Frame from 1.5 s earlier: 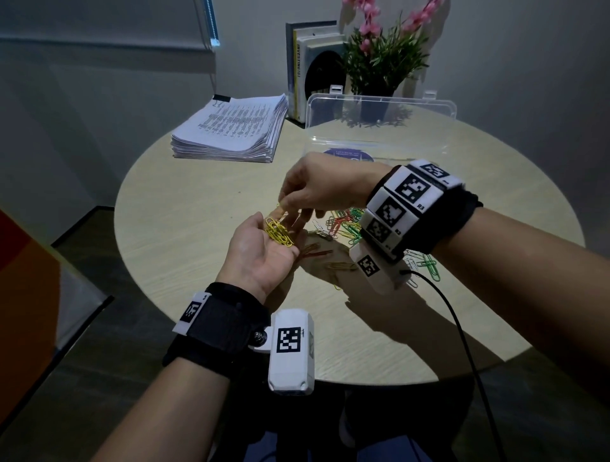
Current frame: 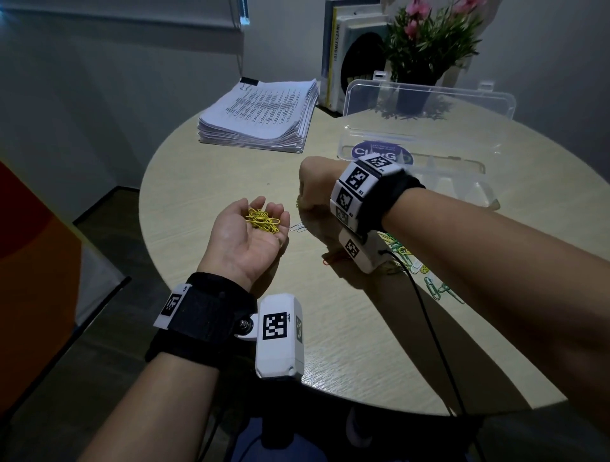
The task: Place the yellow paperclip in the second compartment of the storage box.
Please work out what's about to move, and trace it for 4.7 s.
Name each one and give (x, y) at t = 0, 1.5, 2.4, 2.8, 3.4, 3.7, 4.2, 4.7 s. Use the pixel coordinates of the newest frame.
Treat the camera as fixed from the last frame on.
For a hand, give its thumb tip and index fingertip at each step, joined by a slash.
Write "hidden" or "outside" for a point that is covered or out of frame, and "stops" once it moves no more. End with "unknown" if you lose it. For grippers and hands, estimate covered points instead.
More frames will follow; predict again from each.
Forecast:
bunch of yellow paperclips: (262, 221) (292, 224) (298, 239) (299, 240) (317, 258) (318, 260) (318, 260) (321, 256)
left hand: (250, 200)/(268, 196) (279, 203)/(302, 195) (286, 218)/(309, 212) (285, 218)/(309, 214) (303, 233)/(326, 231) (304, 234)/(329, 232) (308, 237)/(330, 231) (317, 235)/(329, 229)
right hand: (304, 200)/(312, 198) (312, 204)/(310, 200) (356, 260)/(354, 256) (347, 247)/(348, 241) (379, 276)/(372, 266) (378, 255)/(383, 256) (359, 253)/(355, 250) (392, 251)/(390, 247)

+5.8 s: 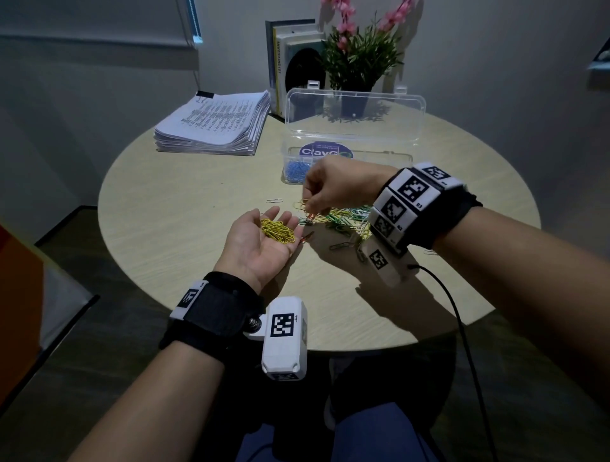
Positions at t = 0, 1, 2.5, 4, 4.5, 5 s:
bunch of yellow paperclips: (277, 231) (277, 218) (311, 221) (316, 221) (323, 222) (328, 220)
left hand: (263, 211)/(286, 205) (265, 203)/(279, 196) (301, 204)/(317, 198) (303, 205)/(323, 200) (309, 204)/(329, 201) (319, 206)/(336, 198)
right hand: (308, 206)/(307, 206) (329, 204)/(330, 207) (364, 237)/(353, 233) (372, 225)/(365, 223) (362, 198)/(360, 197) (346, 185)/(335, 187)

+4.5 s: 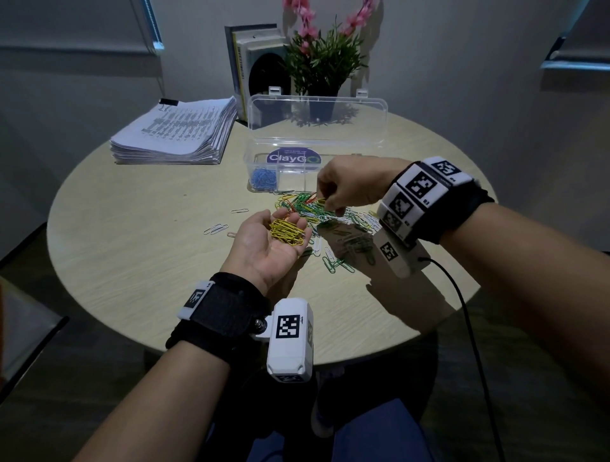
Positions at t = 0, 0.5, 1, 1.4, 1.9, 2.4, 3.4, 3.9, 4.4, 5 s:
bunch of yellow paperclips: (287, 231) (292, 228) (279, 227) (279, 227) (281, 228) (270, 215) (259, 218) (255, 215) (255, 217) (260, 217)
left hand: (272, 213)/(291, 209) (282, 215)/(298, 206) (266, 213)/(283, 206) (265, 212)/(283, 205) (267, 211)/(285, 205) (261, 201)/(272, 192) (248, 203)/(265, 196) (244, 201)/(259, 194) (243, 202)/(260, 195) (248, 203)/(265, 195)
right hand: (325, 205)/(322, 204) (307, 192)/(297, 195) (340, 232)/(340, 228) (339, 230)/(331, 226) (313, 206)/(324, 211) (315, 206)/(310, 209) (291, 197)/(291, 201) (296, 215)/(302, 212) (306, 219)/(301, 216) (320, 218)/(316, 216)

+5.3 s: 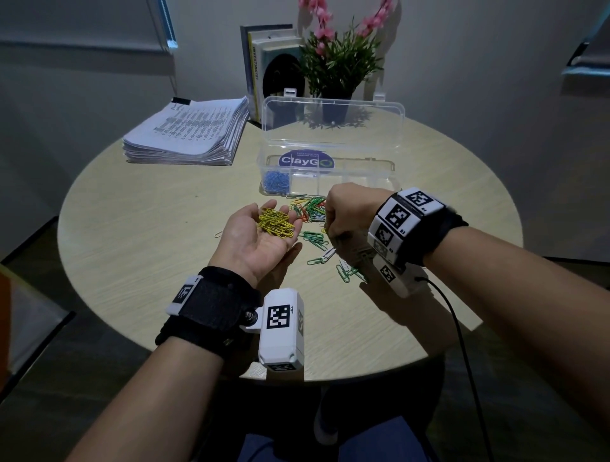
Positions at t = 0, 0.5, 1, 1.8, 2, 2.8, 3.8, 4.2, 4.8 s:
bunch of yellow paperclips: (275, 223) (272, 228) (277, 221) (252, 199) stops
yellow paperclip: hidden hidden hidden hidden hidden (294, 201) (285, 187) hidden hidden
left hand: (262, 207)/(281, 201) (260, 212)/(278, 205) (265, 207)/(283, 199) (244, 187)/(257, 180) (242, 187)/(255, 179) stops
right hand: (329, 232)/(329, 222) (327, 227)/(328, 227) (305, 190)/(300, 193) (295, 203)/(292, 194) (292, 204)/(291, 197) (299, 207)/(302, 198) (289, 190)/(283, 187) (288, 175)/(285, 179) (291, 198)/(290, 200)

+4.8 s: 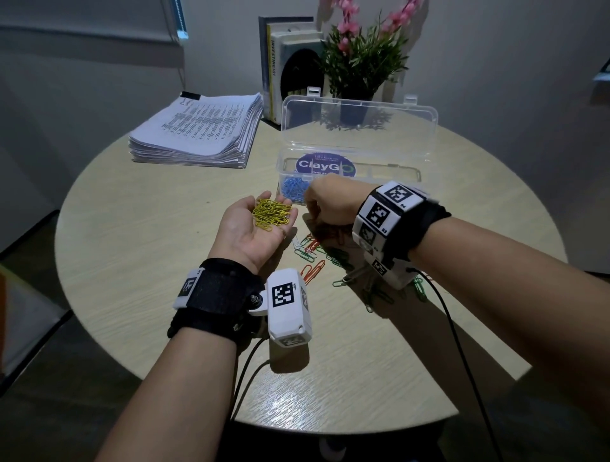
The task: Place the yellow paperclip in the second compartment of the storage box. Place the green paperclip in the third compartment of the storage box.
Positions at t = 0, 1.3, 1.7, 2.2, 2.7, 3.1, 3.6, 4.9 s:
bunch of yellow paperclips: (271, 213) (297, 202) (321, 175) (343, 149) (364, 183) stops
clear plastic storage box: (357, 155) (357, 155) (357, 155) (357, 155) (357, 155) (357, 155) (357, 155) (382, 153)
left hand: (258, 200)/(275, 192) (280, 188)/(299, 181) (309, 170)/(308, 162) (315, 151)/(325, 147) (331, 135)/(315, 154) (330, 157)/(326, 167) (329, 221)/(328, 224) (320, 231)/(321, 224)
right hand: (314, 209)/(311, 210) (305, 174)/(299, 172) (369, 183)/(368, 182) (378, 176)/(370, 182) (375, 176)/(370, 182) (376, 177)/(371, 183) (380, 179)/(374, 185) (401, 194)/(390, 198)

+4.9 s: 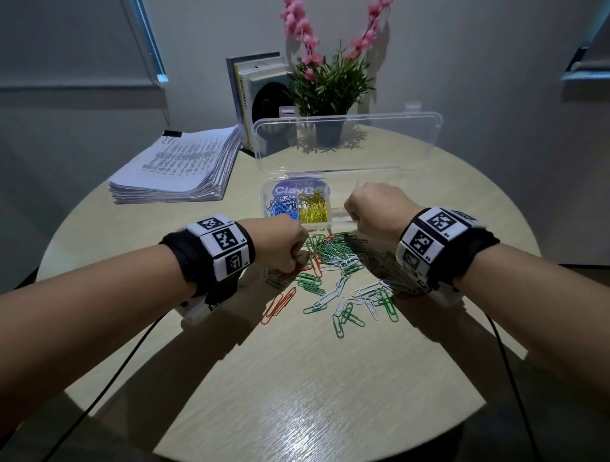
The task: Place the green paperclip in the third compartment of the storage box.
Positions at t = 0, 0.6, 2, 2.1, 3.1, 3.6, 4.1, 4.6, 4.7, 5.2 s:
left hand: (292, 257)/(291, 251) (301, 215)/(301, 214) (285, 205)/(315, 199) (301, 215)/(326, 208) (291, 214)/(309, 196) (247, 293)/(252, 268) (261, 287)/(275, 275) (316, 279)/(320, 263) (337, 271)/(344, 259) (382, 268)/(371, 264)
right hand: (368, 213)/(359, 218) (368, 212)/(359, 218) (364, 208)/(357, 212) (366, 209)/(358, 215) (360, 196)/(350, 193) (404, 259)/(389, 253) (376, 270)/(375, 264) (402, 263)/(391, 266) (401, 264)/(389, 266) (392, 260)/(387, 262)

